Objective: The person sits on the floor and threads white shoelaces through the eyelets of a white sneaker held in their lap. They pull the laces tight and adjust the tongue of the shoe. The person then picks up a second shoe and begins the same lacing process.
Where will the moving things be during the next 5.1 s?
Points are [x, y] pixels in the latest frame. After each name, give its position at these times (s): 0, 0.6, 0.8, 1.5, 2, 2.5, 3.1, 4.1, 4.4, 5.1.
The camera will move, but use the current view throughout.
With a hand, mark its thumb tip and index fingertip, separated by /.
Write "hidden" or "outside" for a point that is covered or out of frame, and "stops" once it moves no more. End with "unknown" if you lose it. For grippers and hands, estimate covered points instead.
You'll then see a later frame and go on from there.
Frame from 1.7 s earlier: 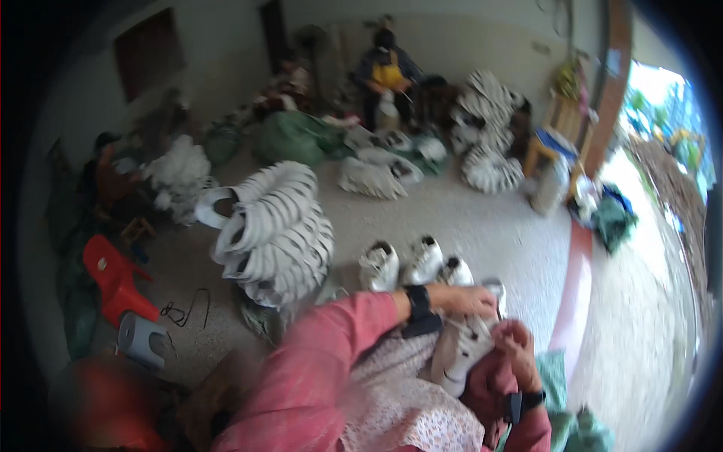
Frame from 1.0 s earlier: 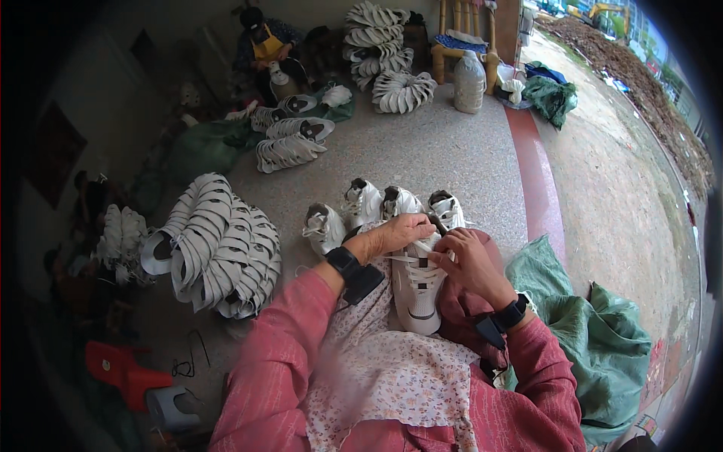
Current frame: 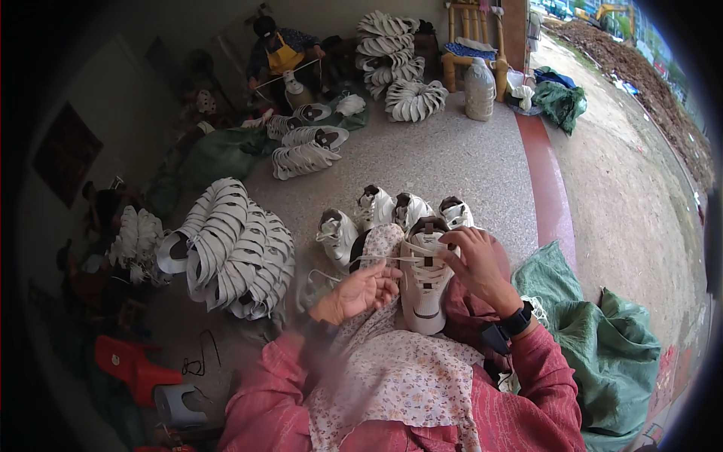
white sneaker: [425, 280] [427, 278] [427, 278] [422, 279] [424, 279] [422, 281] [422, 284] [426, 277] [429, 273] [425, 262]
white shoelace: [416, 261] [416, 256] [426, 261] [396, 261] [409, 273] [411, 273] [409, 267] [438, 255] [449, 250] [449, 247]
left hand: [384, 263]/[393, 275] [281, 234]/[291, 233] [266, 246]/[275, 239] [278, 247]/[290, 248] [406, 264]/[403, 270] [408, 261]/[410, 260] [410, 261]/[410, 253] [415, 268]/[412, 266] [420, 264]/[425, 257] [468, 309]/[466, 307]
right hand: [444, 255]/[447, 247] [593, 245]/[588, 239] [587, 272]/[583, 274] [426, 257]/[422, 261] [420, 263]/[419, 267] [415, 269]/[416, 273] [425, 258]/[420, 255] [506, 167]/[502, 171] [584, 175]/[581, 179] [595, 194]/[585, 190]

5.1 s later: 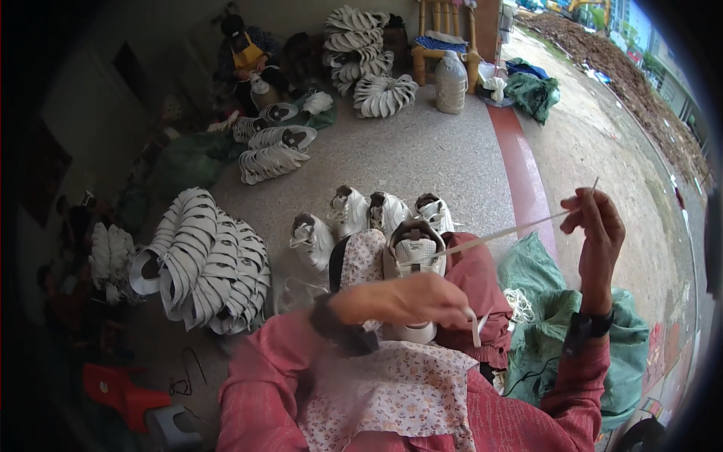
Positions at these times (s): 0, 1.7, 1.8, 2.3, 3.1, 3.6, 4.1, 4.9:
white sneaker: [413, 271] [417, 286] [419, 286] [415, 281] [414, 285] [417, 285] [418, 286] [414, 281]
white shoelace: [438, 255] [446, 306] [459, 307] [423, 257] [425, 267] [425, 275] [427, 274] [412, 258]
left hand: [462, 318]/[459, 315] [431, 267]/[414, 259] [443, 265]/[428, 260] [237, 202]/[252, 220] [425, 249]/[428, 247] [431, 258]/[435, 253] [432, 260]/[436, 256] [332, 189]/[328, 188]
right hand: [589, 194]/[579, 190] [531, 422]/[506, 432] [557, 380]/[545, 381] [576, 214]/[566, 202] [451, 257]/[450, 258] [446, 263]/[444, 272] [450, 263]/[451, 266] [446, 251]/[435, 242]

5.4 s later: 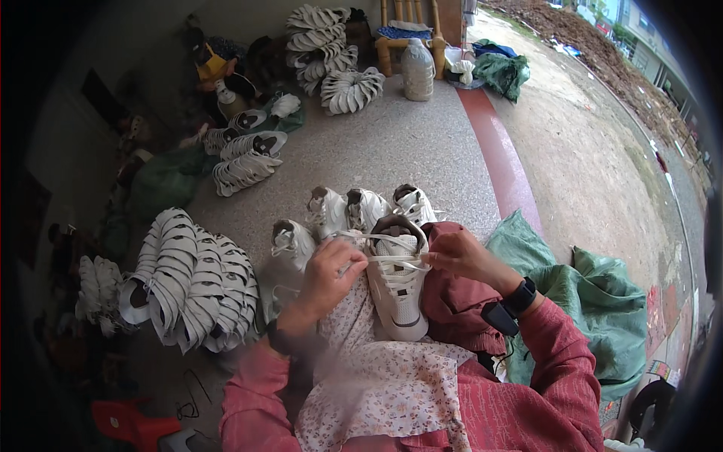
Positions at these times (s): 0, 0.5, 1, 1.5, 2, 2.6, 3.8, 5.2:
left hand: [363, 264]/[361, 258] [408, 254]/[413, 248] [407, 243]/[405, 244] [403, 243]/[400, 245] [361, 270]/[369, 284] [289, 232]/[305, 233] [368, 264]/[369, 264] [391, 264]/[389, 254]
right hand: [429, 259]/[434, 261] [438, 261]/[431, 256] [440, 259]/[432, 254] [432, 261]/[430, 244] [435, 250]/[437, 247] [451, 246]/[442, 239] [389, 255]/[384, 251] [393, 251]/[383, 245]

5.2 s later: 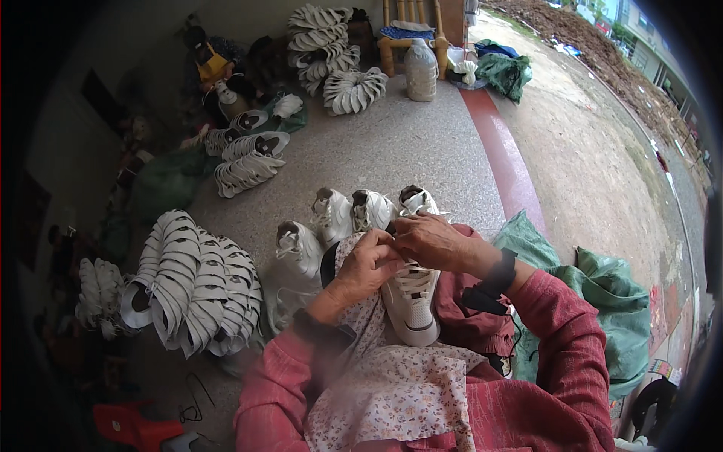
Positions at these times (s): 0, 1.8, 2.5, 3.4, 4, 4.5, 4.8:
white shoelace: [413, 275] [411, 264] [410, 260] [410, 265] [412, 264] [408, 272] [409, 266]
left hand: [404, 268]/[402, 258] [388, 276]/[390, 273] [399, 274]/[396, 260] [392, 296]/[384, 281] [392, 293]/[387, 277] [387, 295]/[380, 280] [398, 247]/[394, 242]
right hand: [406, 254]/[396, 249] [439, 258]/[443, 257] [432, 269]/[430, 263] [427, 273]/[428, 265] [434, 278]/[440, 266] [430, 282]/[441, 266] [434, 273]/[431, 232]

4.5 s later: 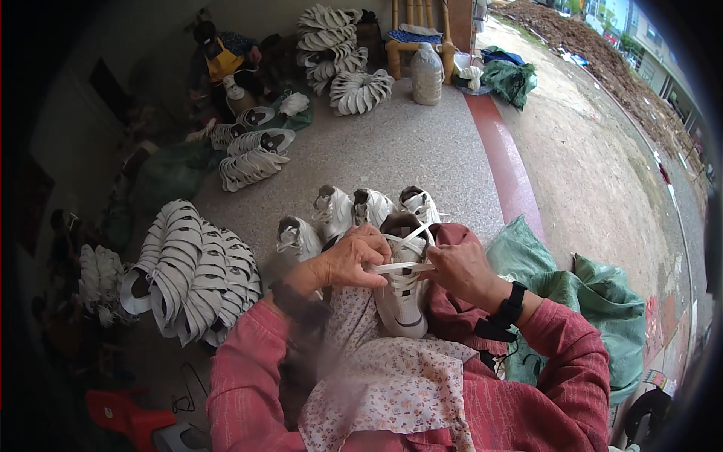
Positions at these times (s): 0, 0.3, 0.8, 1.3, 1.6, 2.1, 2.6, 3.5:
white sneaker: [402, 278] [401, 277] [384, 255] [396, 278] [410, 281] [415, 284] [413, 288] [434, 299]
white shoelace: [403, 267] [403, 260] [352, 248] [382, 266] [395, 287] [395, 288] [402, 283] hidden
white sneaker: hidden hidden hidden hidden hidden hidden [357, 264] [407, 285]
left hand: [381, 287]/[376, 273] [394, 241]/[390, 237] [347, 226]/[353, 210] [385, 247]/[388, 237] [413, 270]/[411, 261] [413, 264]/[409, 258] [340, 268]/[349, 255] [396, 275]/[392, 264]
right hand: [424, 277]/[435, 262] [428, 268]/[426, 228] [441, 226]/[434, 233] [428, 204]/[419, 232] [433, 223]/[429, 244] [440, 230]/[423, 251] [440, 229]/[423, 243] [438, 224]/[416, 238]

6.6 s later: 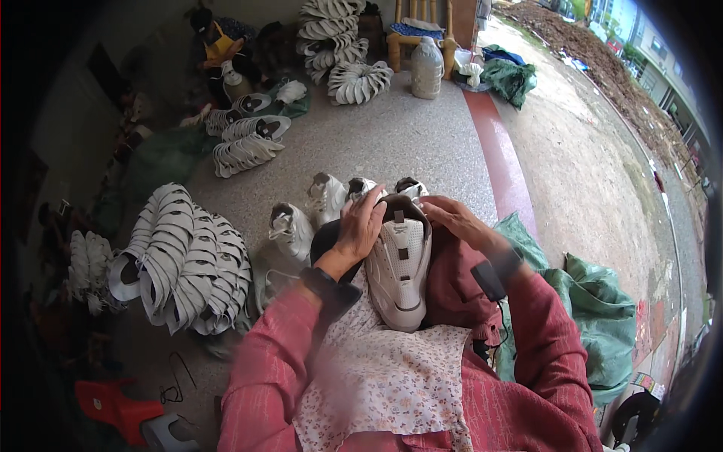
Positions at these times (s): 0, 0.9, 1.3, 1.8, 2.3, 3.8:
white sneaker: [400, 262] [377, 262] [377, 263] [375, 261] [388, 263] [400, 254]
white shoelace: hidden [501, 284] [496, 286] [505, 307] [597, 267] [384, 307]
left hand: [384, 206]/[385, 190] [395, 254]/[398, 213] [405, 260]/[404, 212] [403, 257]/[400, 212] [408, 260]/[404, 213] [149, 299]/[152, 295]
right hand: [428, 206]/[419, 204] [505, 301]/[503, 299] [478, 292]/[476, 291] [511, 324]/[508, 332] [671, 251]/[665, 233] [613, 264]/[614, 260]

